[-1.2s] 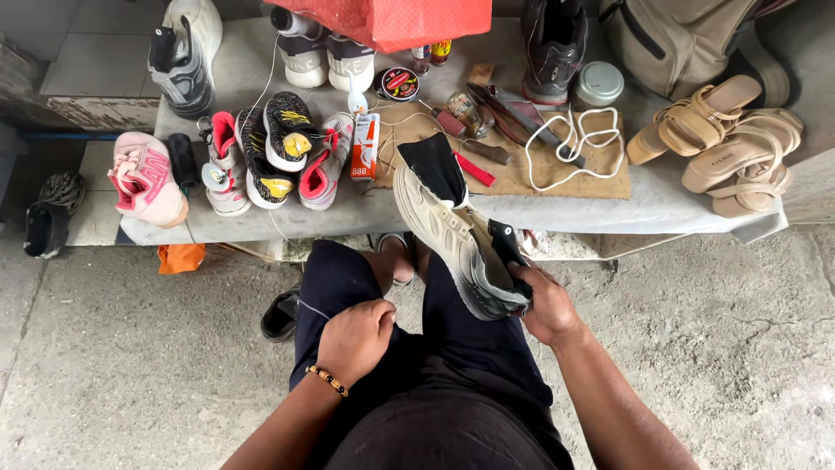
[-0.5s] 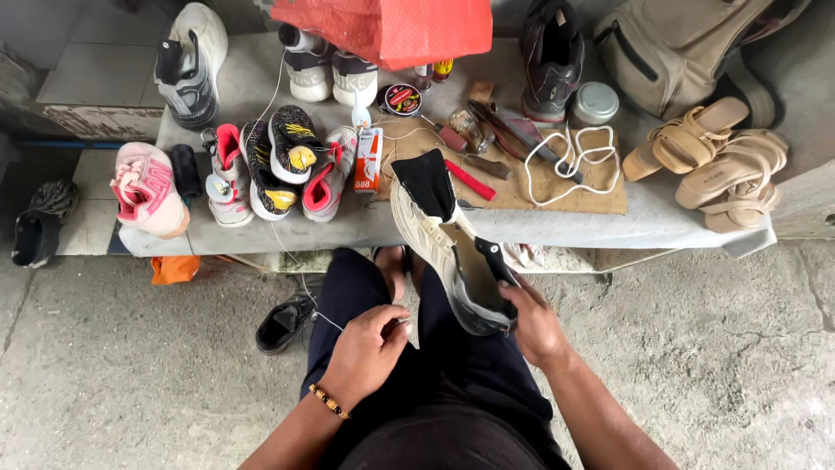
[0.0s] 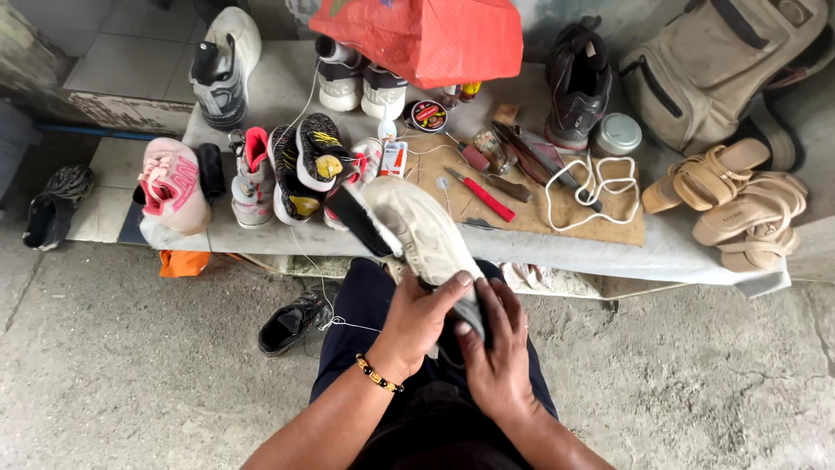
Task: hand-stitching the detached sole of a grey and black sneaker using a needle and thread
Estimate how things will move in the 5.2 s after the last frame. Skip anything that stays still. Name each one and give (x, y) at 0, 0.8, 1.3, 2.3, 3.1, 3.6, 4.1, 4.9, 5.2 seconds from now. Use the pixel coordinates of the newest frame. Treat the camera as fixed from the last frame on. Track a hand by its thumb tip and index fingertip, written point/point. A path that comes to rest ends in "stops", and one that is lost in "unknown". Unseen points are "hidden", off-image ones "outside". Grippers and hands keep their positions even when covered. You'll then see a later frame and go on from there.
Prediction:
grey and black sneaker: (428, 255) (462, 318) (456, 312) (455, 331) (455, 327) (424, 298) (430, 279) (438, 268) (442, 264)
thin white stitching thread: (324, 290) (317, 294) (320, 286) (313, 287) (320, 286) (303, 250) (317, 280) stops
left hand: (469, 274)/(468, 265) (438, 330)/(439, 291) (439, 307)/(436, 255) (379, 313)/(468, 286) (454, 384)/(458, 342) (419, 349)/(427, 335) (455, 343)/(468, 317) (430, 292)/(442, 265) (410, 265)/(441, 257)
right hand: (467, 327)/(484, 283) (508, 259)/(465, 253) (545, 252)/(486, 222) (503, 274)/(449, 268) (496, 261)/(462, 265) (477, 309)/(452, 259) (458, 336)/(447, 291) (482, 311)/(464, 280) (488, 309)/(482, 282)

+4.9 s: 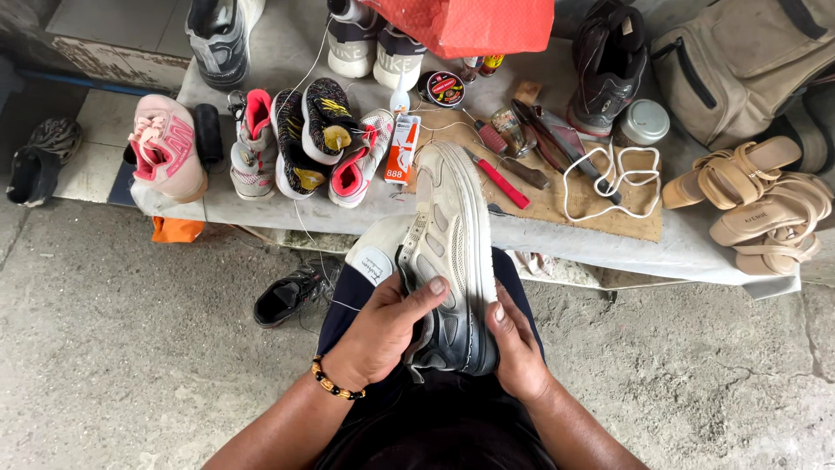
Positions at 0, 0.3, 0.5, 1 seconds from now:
grey and black sneaker: (450, 258) (454, 254) (466, 243) (482, 216)
left hand: (443, 285)/(455, 255) (424, 255)/(455, 247) (439, 279)/(448, 279) (474, 338)/(459, 273)
right hand: (494, 306)/(474, 271) (500, 303)/(492, 273) (511, 285)/(514, 265) (532, 247)/(493, 235)

